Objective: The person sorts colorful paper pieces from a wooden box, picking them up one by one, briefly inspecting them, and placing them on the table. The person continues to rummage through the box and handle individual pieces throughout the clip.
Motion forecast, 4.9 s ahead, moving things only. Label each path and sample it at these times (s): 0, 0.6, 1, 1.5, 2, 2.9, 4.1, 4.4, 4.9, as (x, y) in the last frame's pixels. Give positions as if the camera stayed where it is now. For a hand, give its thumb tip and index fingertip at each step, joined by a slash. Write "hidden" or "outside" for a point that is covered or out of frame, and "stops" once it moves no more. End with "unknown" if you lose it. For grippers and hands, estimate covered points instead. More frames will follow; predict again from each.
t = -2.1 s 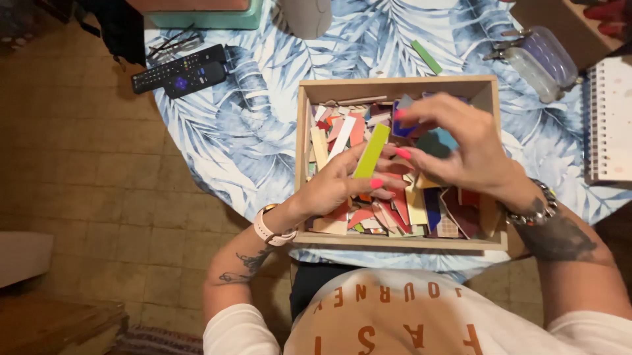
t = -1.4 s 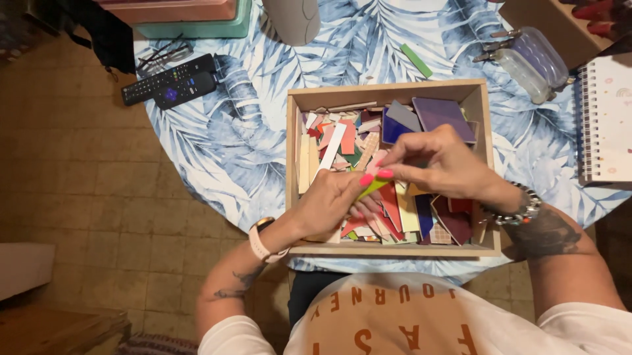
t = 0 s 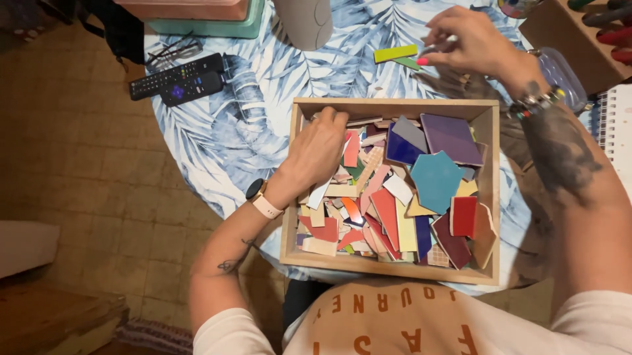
mauve strip: hidden (370, 115) (392, 132) (446, 132) (449, 122) stops
long white strip: (319, 191) (319, 191) (331, 166) (338, 151) (366, 116) (355, 125) stops
left hand: (329, 134)/(339, 130) (350, 131)/(342, 133) (389, 168)/(354, 140) (332, 168)/(322, 174) (358, 135)/(338, 131) (355, 179)/(354, 173) (335, 167)/(341, 161) (351, 163)/(351, 153) (419, 172)/(411, 142)
right hand: (421, 62)/(431, 44) (463, 107)/(456, 107) (423, 138)/(416, 129) (485, 135)/(479, 130) (496, 124)/(501, 75) (492, 137)/(491, 109) (437, 190)/(422, 157) (434, 187)/(422, 156) (416, 164)/(420, 156)

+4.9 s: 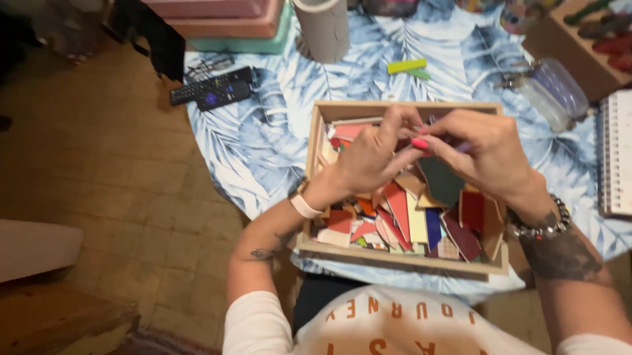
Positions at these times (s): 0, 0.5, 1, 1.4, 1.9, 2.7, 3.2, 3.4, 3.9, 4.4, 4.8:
dark green strip: (419, 144) (423, 138) (433, 113) (423, 82) stops
left hand: (424, 151)/(417, 124) (421, 149)/(429, 143) (392, 153)/(407, 126) (328, 206)/(335, 186) (270, 183)/(269, 163) (290, 200)/(284, 176) (301, 194)/(302, 178) (302, 188)/(304, 174) (295, 192)/(297, 179) (309, 190)/(317, 175) (314, 190)/(316, 177)
right hand: (421, 143)/(425, 136) (428, 118)/(428, 119) (453, 87)/(448, 92) (438, 71)/(436, 77) (459, 91)/(464, 22) (341, 201)/(327, 206) (374, 188)/(367, 179) (355, 187)/(358, 176) (359, 182)/(348, 168) (340, 188)/(324, 169) (335, 176)/(331, 146)

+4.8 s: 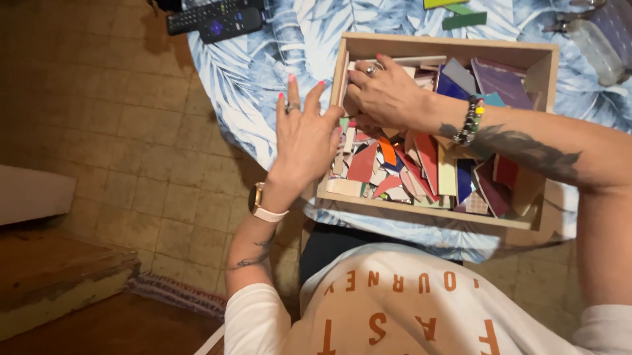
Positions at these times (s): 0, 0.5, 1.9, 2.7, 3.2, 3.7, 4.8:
light green triangular piece: hidden hidden (404, 93) (438, 137) (433, 121) (436, 129) outside
left hand: (337, 131)/(339, 117) (344, 129)/(344, 121) (397, 88)/(402, 77) (432, 125)/(436, 125) (417, 106)/(424, 108) (428, 114)/(433, 111) (293, 100)/(309, 110)
right hand: (355, 120)/(353, 86) (413, 121)/(401, 117) (462, 154)/(467, 133) (466, 132)/(441, 131) (481, 138)/(517, 95) (456, 139)/(455, 133) outside

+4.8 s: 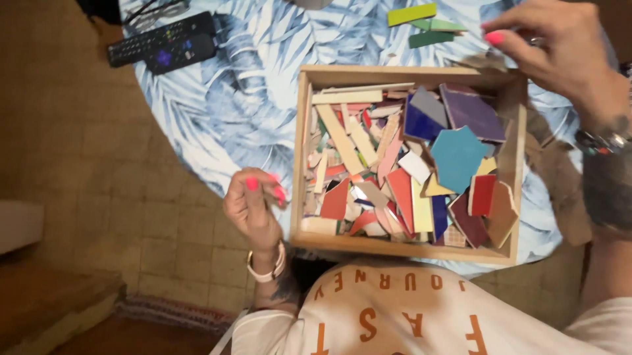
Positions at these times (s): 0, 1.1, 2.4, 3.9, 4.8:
brown grid-textured piece: hidden hidden hidden (413, 254) (390, 263)
left hand: (250, 179)/(270, 181) (232, 231)/(222, 213) (264, 225)/(274, 212) (357, 196)/(358, 190) (329, 217)/(328, 219)
right hand: (487, 34)/(487, 29) (372, 222)/(339, 188) (344, 229)/(334, 212) (425, 225)/(414, 204) (495, 241)/(525, 177)

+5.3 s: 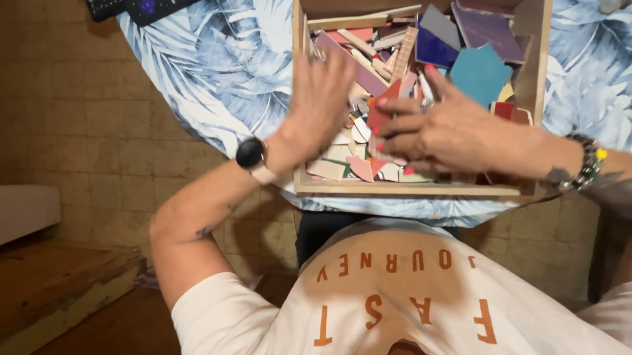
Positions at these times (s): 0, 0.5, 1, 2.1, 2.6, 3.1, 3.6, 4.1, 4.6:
teal polygon piece: (479, 75) (505, 53) (506, 51) (517, 44) (516, 48) stops
large purple square piece: (488, 33) (487, 23) (487, 23) (495, 21) stops
dark blue piece: (434, 49) (442, 36) (442, 34) (449, 32) stops
gray piece: (439, 26) (447, 17) (448, 18) (453, 16) stops
left hand: (343, 99)/(347, 52) (340, 103)/(348, 81) (374, 136)/(366, 119) (347, 108)/(336, 119) (367, 130)/(371, 117) (382, 148)/(380, 136) (376, 134)/(370, 123) (351, 155)/(341, 157) (376, 162)/(391, 124)
right hand: (406, 171)/(376, 153) (445, 152)/(411, 129) (446, 138)/(422, 125) (449, 133)/(427, 108) (450, 137)/(431, 118) stops

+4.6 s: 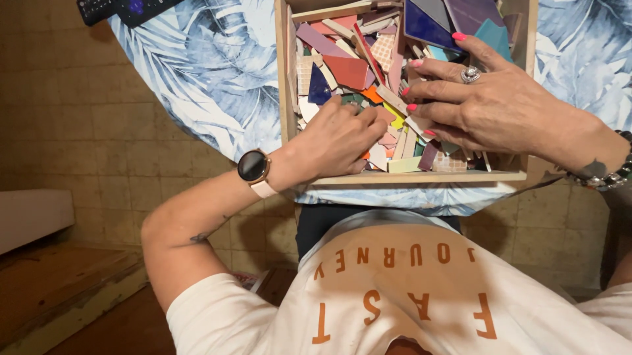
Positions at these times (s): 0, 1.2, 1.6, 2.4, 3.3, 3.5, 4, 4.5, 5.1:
teal polygon piece: (492, 40) (492, 44) (489, 35) (484, 14) (433, 33) (397, 45) (351, 64) (365, 70) (365, 70)
large purple square piece: (474, 15) (474, 18) (476, 16) outside outside (404, 6) (361, 11) outside outside
dark blue piece: (427, 26) (433, 25) (433, 25) (419, 14) (394, 13) (360, 23) (322, 31) hidden hidden
gray piece: (432, 9) hidden hidden outside outside (371, 6) (320, 4) outside outside
left hand: (365, 158)/(377, 120) (380, 157)/(380, 143) (377, 138)/(383, 129) (346, 135)/(354, 124) (317, 141)/(328, 144) (308, 135)/(321, 130) (318, 130)/(329, 118) (337, 11)/(351, 1) (379, 93)/(384, 30)
right hand: (433, 129)/(418, 112) (437, 126)/(409, 105) (451, 129)/(451, 49) (417, 108)/(471, 32) (404, 29)/outside (371, 41)/outside (335, 40)/outside (408, 180)/(380, 143) (425, 41)/(444, 2)

